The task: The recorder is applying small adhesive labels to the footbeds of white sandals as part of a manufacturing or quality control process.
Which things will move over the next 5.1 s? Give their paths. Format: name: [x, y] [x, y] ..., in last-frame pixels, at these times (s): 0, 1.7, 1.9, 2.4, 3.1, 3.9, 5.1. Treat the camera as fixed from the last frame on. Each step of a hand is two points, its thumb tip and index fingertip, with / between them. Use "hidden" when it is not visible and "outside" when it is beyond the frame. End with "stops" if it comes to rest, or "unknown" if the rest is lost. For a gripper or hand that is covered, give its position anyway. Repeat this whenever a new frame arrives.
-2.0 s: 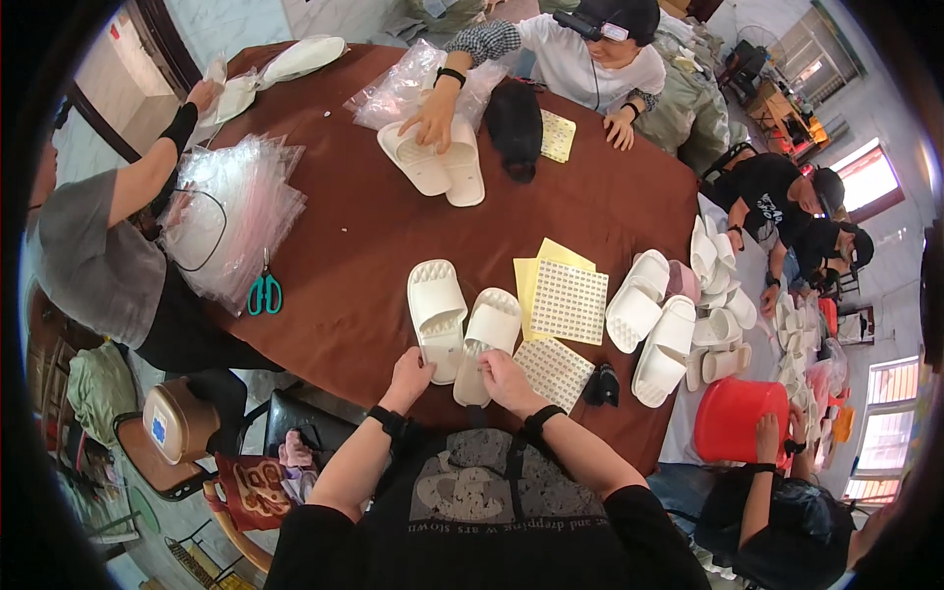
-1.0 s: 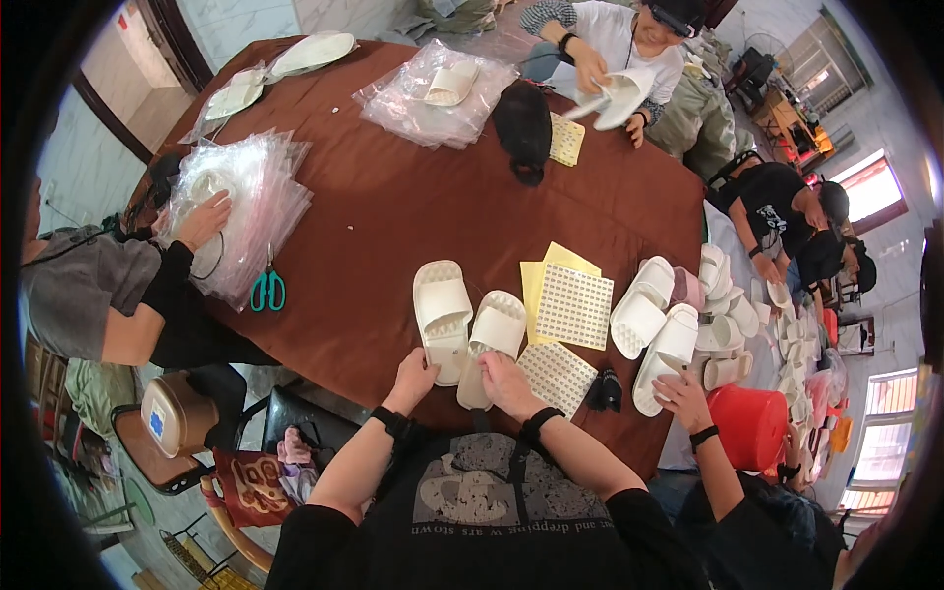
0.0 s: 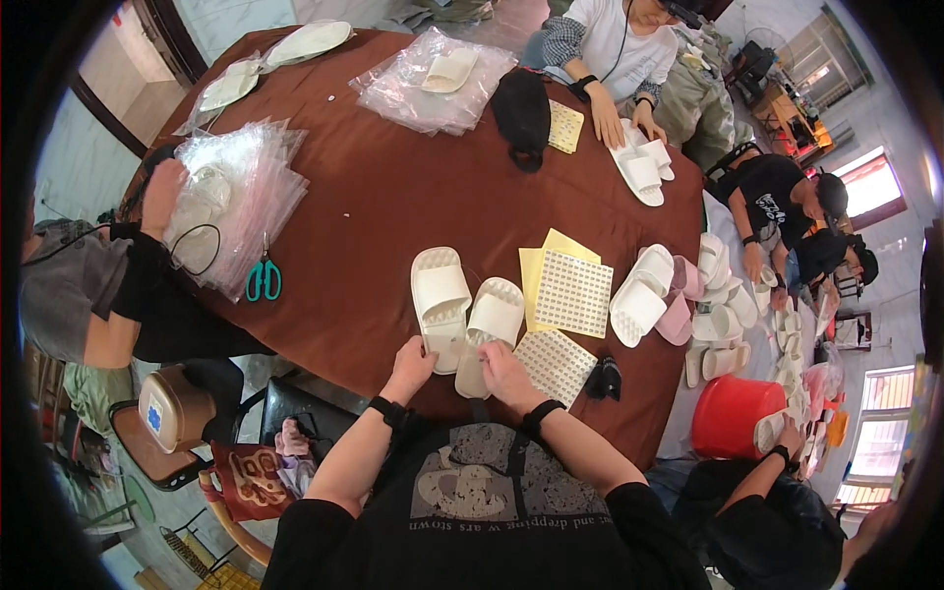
white slide sandal: [441, 307] [441, 307] [439, 307] [434, 306] [429, 304] [426, 301] [450, 287]
white slide sandal: [490, 333] [490, 334] [490, 334] [496, 333] [500, 336] [500, 334] [555, 346]
right hand: [486, 362]/[483, 352] [489, 364]/[488, 360] [489, 365]/[488, 361] [490, 365]/[489, 359] [483, 369]/[485, 359] [479, 354]/[483, 348] [558, 338]/[555, 339]

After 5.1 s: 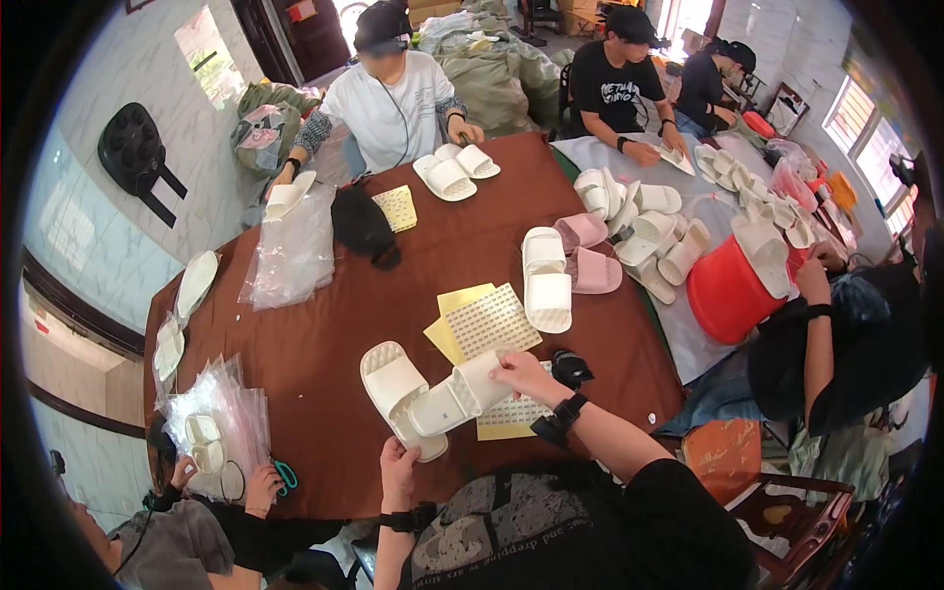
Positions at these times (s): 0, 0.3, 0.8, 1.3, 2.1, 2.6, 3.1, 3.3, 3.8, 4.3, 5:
white slide sandal: [398, 395] [425, 382] [449, 348] [490, 275] [533, 260] stops
white slide sandal: [462, 394] [479, 388] [499, 358] [539, 301] [578, 288] stops
stack of yellow-backed label sheets: [485, 324] [485, 324] [485, 324] [485, 324] [485, 324] [486, 330] [487, 336] [485, 341] [452, 343] [450, 342] [489, 354]
left hand: [416, 446]/[410, 434] [438, 429]/[435, 418] [450, 389]/[449, 378] [468, 390]/[464, 378] [470, 396]/[465, 387] [461, 350]/[446, 330] [456, 335]/[437, 316] [454, 341]/[440, 332] [422, 336]/[426, 322] [423, 336]/[429, 322] [463, 336]/[469, 324]
right hand: [492, 375]/[496, 376] [513, 378]/[509, 384] [542, 362]/[534, 362] [580, 319]/[574, 314] [549, 354]/[544, 348] [525, 367]/[528, 341] [524, 364]/[527, 341] [524, 363]/[526, 342] [525, 379]/[521, 364] [523, 383]/[518, 378] [532, 369]/[529, 363]

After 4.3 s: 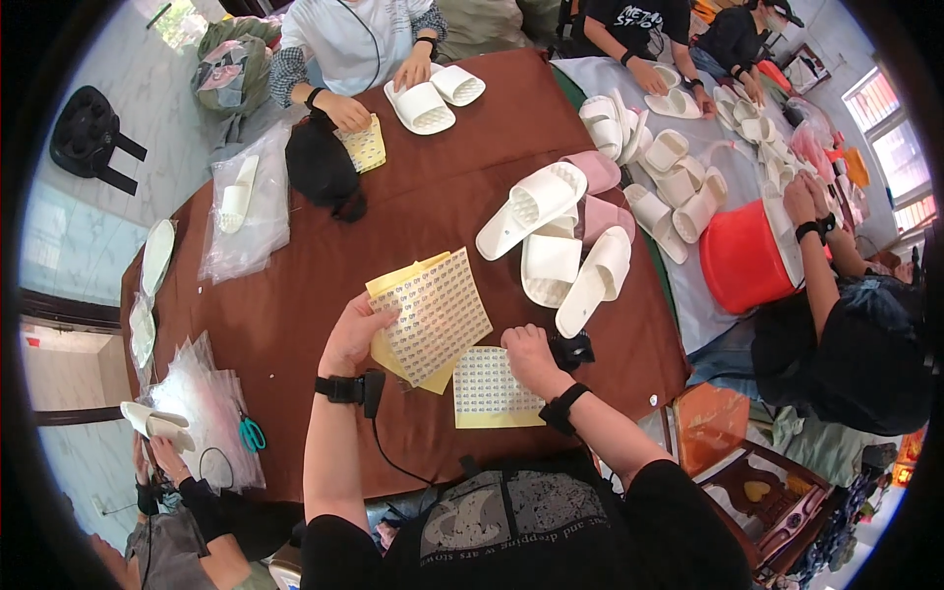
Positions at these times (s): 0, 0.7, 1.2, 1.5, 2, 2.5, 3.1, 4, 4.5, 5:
stack of yellow-backed label sheets: [429, 316] [479, 331] [495, 323] [483, 326] [474, 331] stops
white slide sandal: hidden [266, 341] [266, 341] [266, 341] [266, 341] [266, 341] [275, 344] [353, 409] [393, 414] [378, 398]
white slide sandal: hidden [283, 297] [283, 297] [283, 297] [283, 297] [283, 297] [293, 296] [405, 392] [442, 399] [441, 393]
left hand: [397, 312]/[403, 291] [444, 312]/[452, 293] [438, 321]/[429, 299] [416, 375]/[410, 363] [396, 418]/[386, 406] [290, 363]/[284, 360] [303, 297]/[298, 297] [394, 398]/[392, 399] [397, 418]/[370, 406] [377, 416]/[344, 401]
right hand: [515, 351]/[509, 346] [527, 342]/[522, 334] [528, 345]/[524, 340] [530, 347]/[531, 328] [523, 388]/[520, 378] [534, 374]/[532, 364] [542, 373]/[541, 364] [479, 383]/[475, 373] [477, 387]/[468, 384] [484, 381]/[477, 379]

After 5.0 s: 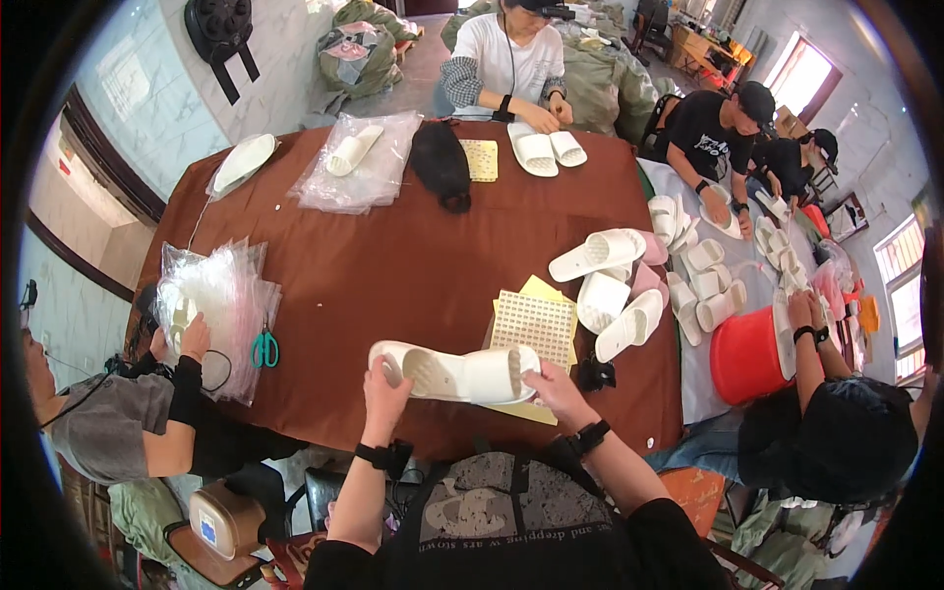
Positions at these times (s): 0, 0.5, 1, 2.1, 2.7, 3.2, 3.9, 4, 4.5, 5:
white slide sandal: [481, 375] [523, 370] [470, 351] stops
left hand: [407, 380]/[381, 356] [390, 377]/[382, 340] [438, 409]/[436, 391] unknown
right hand: [525, 373]/[517, 372] [561, 338]/[552, 345] [513, 342]/[509, 338] [473, 384]/[472, 376] [468, 388]/[469, 374] [467, 387]/[466, 379] [488, 375]/[488, 367] [485, 376]/[484, 369] [473, 376]/[471, 369] [476, 374]/[473, 368]

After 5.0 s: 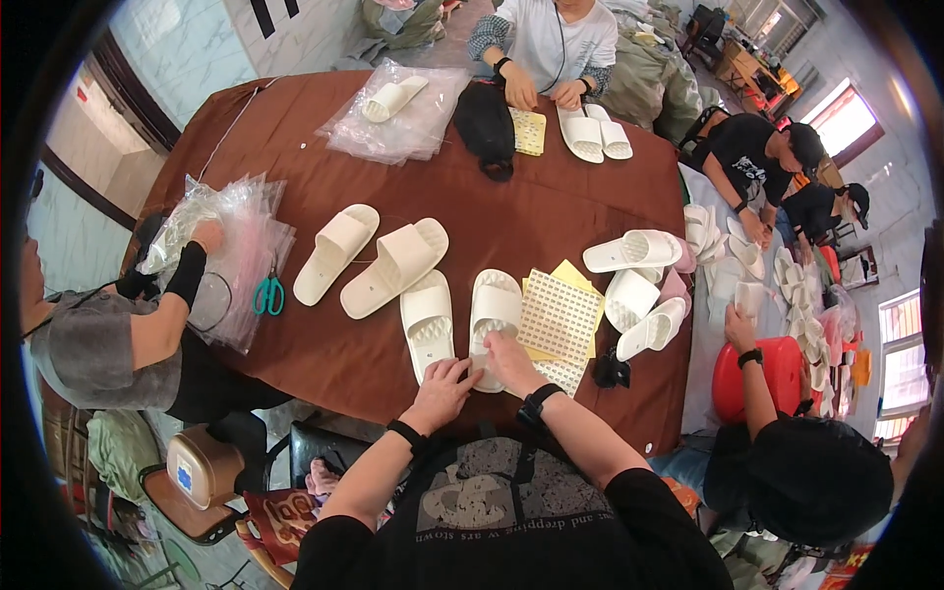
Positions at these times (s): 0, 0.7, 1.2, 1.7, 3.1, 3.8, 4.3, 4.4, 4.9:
left hand: [466, 395]/[481, 372] [478, 377]/[486, 355] [479, 382]/[483, 357] [477, 384]/[483, 360] [473, 386]/[473, 362] [475, 381]/[484, 359] [474, 380]/[485, 358] [474, 380]/[485, 359] [418, 347]/[415, 334]
right hand: [491, 348]/[489, 342] [497, 347]/[497, 341] [497, 347]/[496, 341] [494, 348]/[492, 343] [487, 357]/[481, 346] [499, 350]/[491, 341] [497, 346]/[491, 339] [496, 347]/[490, 339] [503, 320]/[498, 311]

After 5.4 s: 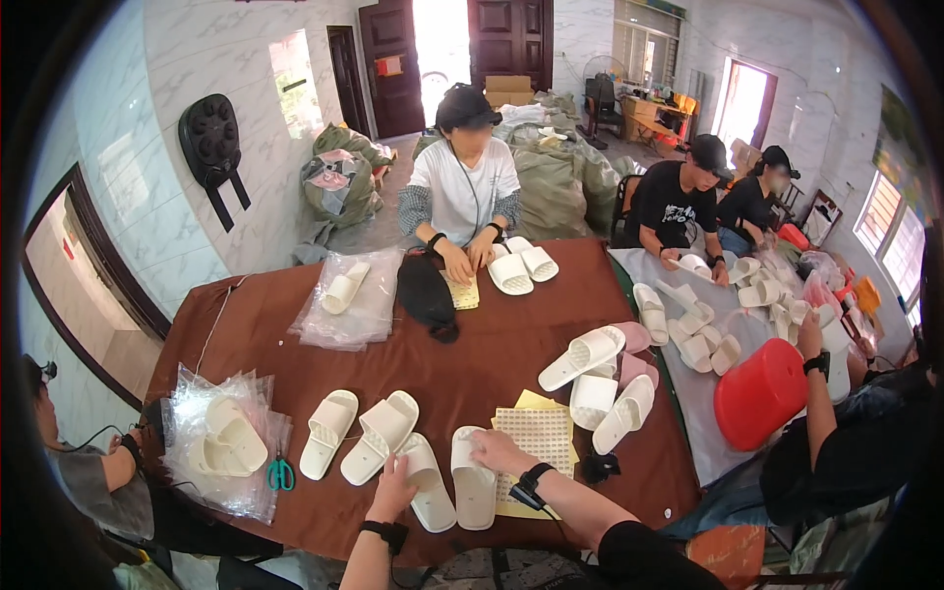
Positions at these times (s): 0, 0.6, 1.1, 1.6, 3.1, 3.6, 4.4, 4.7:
white slide sandal: [425, 481] [428, 492] [418, 495] [408, 495] [617, 343] [667, 358] stops
white slide sandal: [474, 476] [497, 478] [513, 452] [459, 489] [630, 372] [675, 367] stops
white slide sandal: [381, 437] [381, 437] [381, 437] [381, 437] [376, 439] [379, 441] [441, 495] [456, 495]
white slide sandal: [327, 434] [327, 434] [327, 434] [327, 434] [327, 434] [327, 434] [400, 441] [405, 442]
left hand: [414, 485]/[403, 457] [414, 497]/[394, 469] [421, 504]/[386, 487] [414, 504]/[392, 494] [333, 463]/[333, 465] [342, 467]/[347, 463] [389, 523]/[396, 510] [402, 515]/[410, 506]
right hand: [471, 454]/[475, 440] [516, 460]/[522, 453] [560, 441]/[560, 443] [508, 477]/[502, 476] [633, 400]/[635, 390] [596, 422]/[591, 418] [508, 462]/[502, 456] [508, 478]/[499, 478]

